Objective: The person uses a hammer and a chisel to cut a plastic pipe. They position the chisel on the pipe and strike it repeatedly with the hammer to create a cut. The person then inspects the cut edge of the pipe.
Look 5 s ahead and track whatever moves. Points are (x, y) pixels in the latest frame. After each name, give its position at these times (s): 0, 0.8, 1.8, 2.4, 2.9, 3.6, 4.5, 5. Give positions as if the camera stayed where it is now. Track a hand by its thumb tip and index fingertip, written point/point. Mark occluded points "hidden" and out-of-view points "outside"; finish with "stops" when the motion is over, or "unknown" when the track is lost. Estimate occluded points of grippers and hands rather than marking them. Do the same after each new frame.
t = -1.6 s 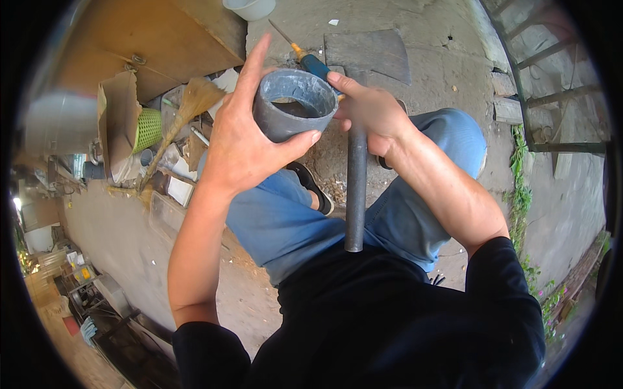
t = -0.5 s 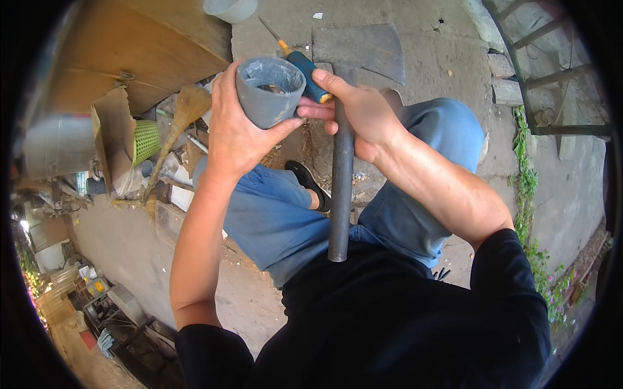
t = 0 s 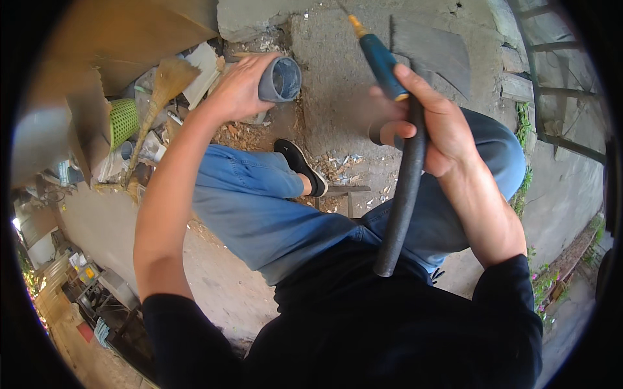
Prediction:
gray plastic pipe elbow: (280, 80) (285, 93) (313, 84) (355, 90) (367, 109) (366, 103) (353, 105) (368, 99)
teal and yellow screwdriver (chisel): (375, 53) (397, 64) (414, 60) (444, 93) (427, 105) (424, 112) (423, 124) (459, 105)
metal hatchet: (417, 122) (430, 100) (445, 108) (475, 141) (457, 146) (459, 152) (453, 128) (503, 135)
left hand: (269, 101)/(280, 54) (267, 97)/(291, 74) (311, 99)/(300, 66) (358, 107)/(340, 76) (366, 122)/(360, 93) (363, 118)/(357, 81) (430, 134)/(425, 95) (368, 114)/(361, 77)
right hand: (404, 64)/(388, 80) (428, 77)/(405, 94) (444, 75)/(424, 89) (471, 116)/(451, 128) (446, 123)/(433, 135) (447, 129)/(438, 137) (432, 120)/(431, 127) (492, 107)/(483, 119)

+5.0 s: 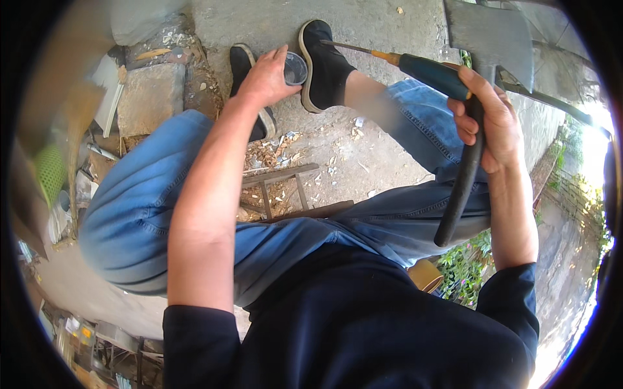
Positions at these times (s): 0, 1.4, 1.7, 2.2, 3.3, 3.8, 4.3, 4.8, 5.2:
gray plastic pipe elbow: (294, 70) (292, 76) (240, 81) (189, 90) (200, 87) (200, 72) (195, 68) stops
teal and yellow screwdriver (chisel): (417, 66) (389, 33) (439, 27) outside (321, 7) (342, 16) outside (327, 39) (235, 38)
metal hatchet: (479, 102) (463, 91) (511, 93) (453, 25) (426, 29) (438, 39) (427, 36) (398, 22) (239, 2)
left hand: (297, 86)/(281, 45) (293, 87)/(280, 52) (245, 83)/(214, 60) (189, 96)/(177, 72) (195, 100)/(189, 69) (192, 82)/(190, 54) (163, 69)/(159, 50) (211, 56)/(206, 56) (244, 50)/(240, 25)
right hand: (464, 68)/(450, 81) (446, 35)/(439, 54) (510, 46)/(479, 56) outside/(432, 18) outside/(365, 8) outside/(382, 18) outside/(395, 15) (367, 16)/(360, 31) (224, 20)/(236, 29)

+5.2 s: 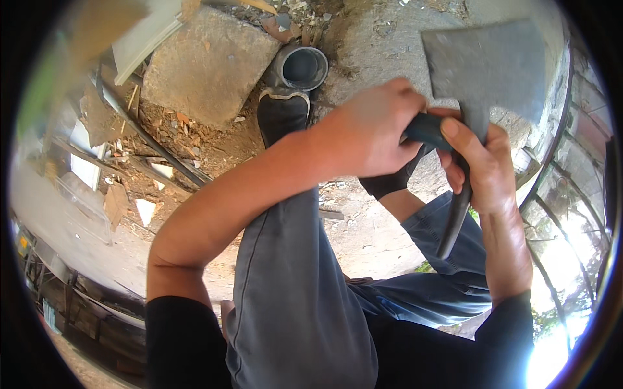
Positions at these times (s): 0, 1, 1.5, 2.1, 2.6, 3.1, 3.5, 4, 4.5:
teal and yellow screwdriver (chisel): (421, 127) (274, 26) (292, 18) (309, 20) (319, 24) (405, 82) (417, 81) (413, 74) (408, 67)
metal hatchet: (474, 117) (461, 59) (463, 127) (450, 94) (407, 48) (502, 110) (490, 89) (508, 107) (504, 96)
left hand: (412, 141)/(429, 107) (307, 22)/(307, 22) (331, 23)/(325, 29) (339, 22)/(331, 25) (353, 32)/(344, 38) (409, 88)/(394, 79) (414, 87)/(402, 71) (414, 78)/(394, 65) (404, 69)/(384, 58)
right hand: (448, 120)/(432, 120) (446, 30)/(423, 54) (385, 1)/(413, 63) (379, 21)/(401, 52) (371, 54)/(395, 45) (472, 125)/(458, 117) (462, 116)/(448, 99) (478, 127)/(464, 109) (479, 114)/(462, 97)

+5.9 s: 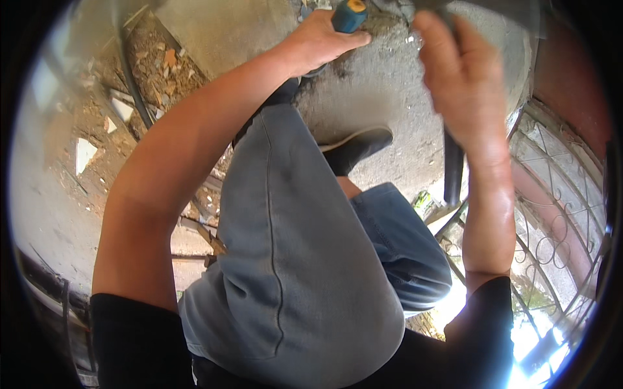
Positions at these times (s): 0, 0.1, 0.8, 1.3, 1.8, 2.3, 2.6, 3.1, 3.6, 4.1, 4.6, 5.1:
teal and yellow screwdriver (chisel): (348, 18) (357, 23) (354, 18) (358, 19) (359, 16) (341, 12) (348, 15) (361, 20) (366, 32) (380, 47) (373, 125) (384, 93)
metal hatchet: (452, 58) (483, 63) (479, 74) (515, 88) (462, 77) (458, 71) (450, 62) (454, 57) (520, 82) (517, 114) (475, 127) (480, 102)
left hand: (369, 43)/(359, 39) (372, 46)/(363, 44) (373, 45)/(363, 41) (373, 46)/(361, 40) (373, 38)/(364, 35) (364, 30)/(355, 28) (365, 38)/(358, 36) (373, 48)/(365, 44) (369, 62)/(360, 55) (376, 75)/(365, 65) (379, 127)/(372, 113) (388, 96)/(375, 86)
right hand: (425, 17)/(424, 24) (446, 14)/(438, 23) (456, 19)/(446, 41) (502, 19)/(483, 34) (439, 26)/(444, 50) outside/(428, 21) (412, 24)/(415, 37) (432, 29)/(432, 33) (491, 55)/(472, 59) (487, 95)/(469, 100) (455, 134)/(441, 141) (471, 110)/(451, 111)

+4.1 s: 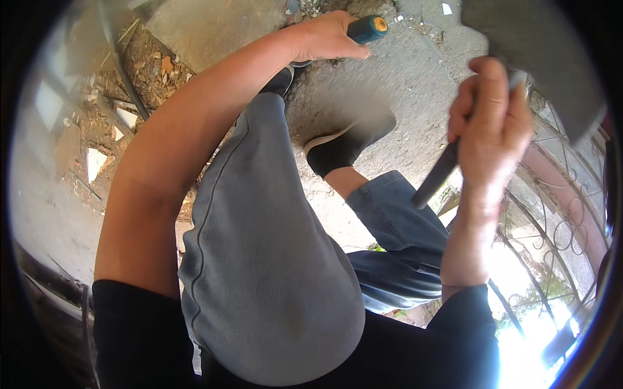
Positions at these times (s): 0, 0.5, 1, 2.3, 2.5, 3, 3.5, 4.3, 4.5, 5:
teal and yellow screwdriver (chisel): (365, 30) (367, 108) (374, 75) (349, 15) (342, 16) (347, 23) (363, 27) (326, 52) (314, 39) (310, 14)
metal hatchet: (511, 76) (470, 97) (470, 69) (491, 74) (414, 58) (489, 94) (459, 79) (420, 93) (462, 99) (465, 109)
left hand: (364, 58)/(353, 50) (373, 110)/(364, 96) (378, 77)/(363, 68) (358, 38)/(347, 36) (366, 37)/(354, 37) (359, 42)/(345, 37) (359, 46)/(347, 39) (339, 65)/(331, 50) (353, 17)/(336, 22) (334, 14)/(324, 16)
right hand: (473, 59)/(456, 68) (449, 107)/(436, 117) (461, 78)/(441, 83) (474, 6)/(460, 23) (413, 52)/(416, 64) (482, 39)/(468, 48) (439, 60)/(435, 72) (403, 96)/(407, 103) (438, 101)/(428, 109) (447, 109)/(431, 117)

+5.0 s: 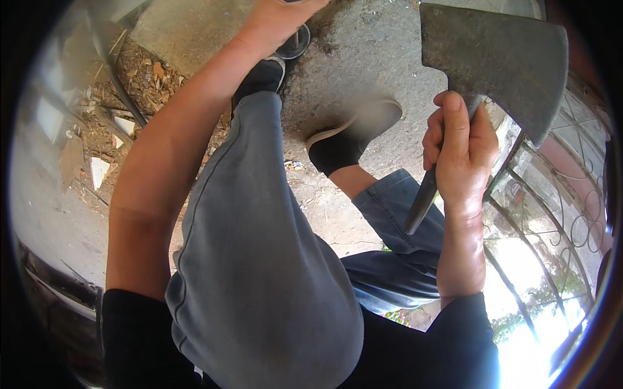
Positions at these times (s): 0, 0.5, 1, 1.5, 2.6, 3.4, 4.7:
teal and yellow screwdriver (chisel): (295, 2) (298, 3) (301, 4) (304, 4) outside outside outside
metal hatchet: (474, 92) (474, 99) (479, 78) (467, 70) (443, 22) (378, 56) (455, 78)
left hand: outside/(311, 3) outside/(305, 7) outside/(314, 9) (329, 20)/(320, 20) (343, 1)/(334, 0) outside outside
right hand: (453, 94)/(435, 104) (451, 103)/(433, 110) (458, 83)/(438, 90) (438, 82)/(422, 86) (401, 11)/(402, 28) outside outside

